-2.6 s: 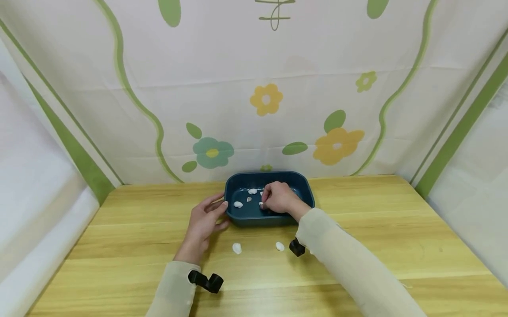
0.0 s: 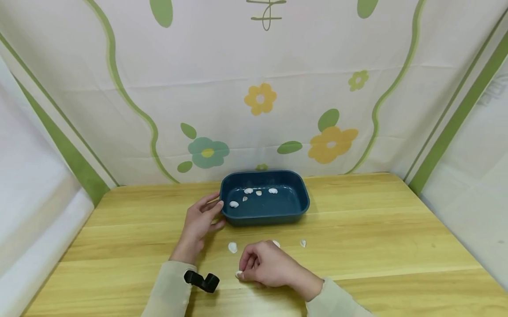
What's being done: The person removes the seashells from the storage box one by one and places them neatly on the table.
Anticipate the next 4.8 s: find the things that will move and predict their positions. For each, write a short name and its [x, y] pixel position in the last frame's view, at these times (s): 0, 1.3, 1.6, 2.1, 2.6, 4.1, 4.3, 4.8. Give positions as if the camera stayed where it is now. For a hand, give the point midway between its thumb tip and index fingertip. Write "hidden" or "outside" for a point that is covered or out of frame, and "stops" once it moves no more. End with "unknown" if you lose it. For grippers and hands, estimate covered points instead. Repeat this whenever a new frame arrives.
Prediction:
right hand: [239, 279] [233, 278] [233, 277] [232, 279] [233, 279] [242, 251] [243, 247] [239, 207]

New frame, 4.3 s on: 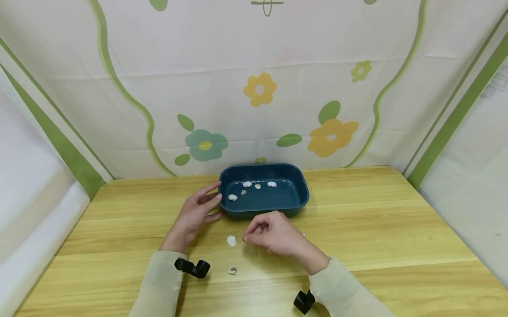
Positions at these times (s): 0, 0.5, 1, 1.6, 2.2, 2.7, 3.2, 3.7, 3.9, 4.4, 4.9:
right hand: [243, 241] [238, 201] [236, 186] [230, 194] [232, 196] [232, 198] [231, 199] [230, 202] [230, 201] [234, 199] [237, 194]

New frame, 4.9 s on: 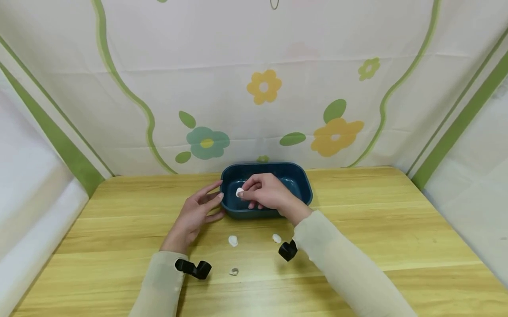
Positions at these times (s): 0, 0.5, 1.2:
round white seashell: [240, 192] [253, 206] [266, 244]
right hand: [239, 194] [254, 210] [268, 249]

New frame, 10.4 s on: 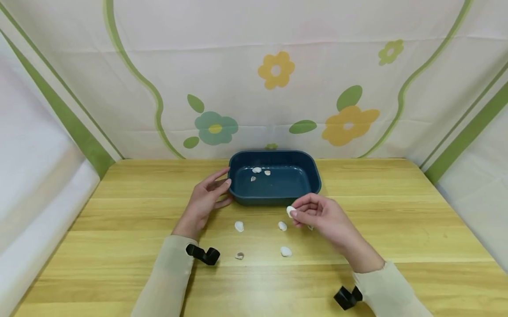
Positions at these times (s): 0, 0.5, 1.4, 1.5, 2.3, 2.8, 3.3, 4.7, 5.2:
oval white seashell: [291, 211] [304, 240] [314, 249] stops
right hand: [293, 213] [304, 240] [314, 251] [315, 251] [317, 251] [317, 251] [317, 251] [320, 245] [300, 212]

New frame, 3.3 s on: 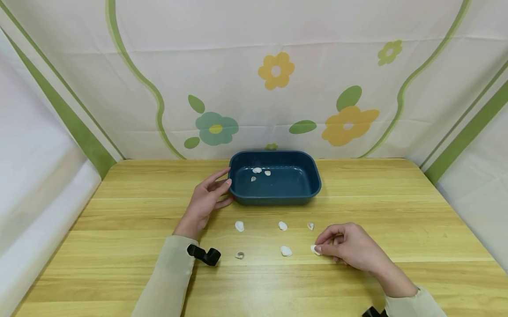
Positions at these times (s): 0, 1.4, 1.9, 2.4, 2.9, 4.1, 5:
right hand: [317, 250] [320, 245] [300, 211] [273, 177] [269, 173] [268, 176] [266, 179]

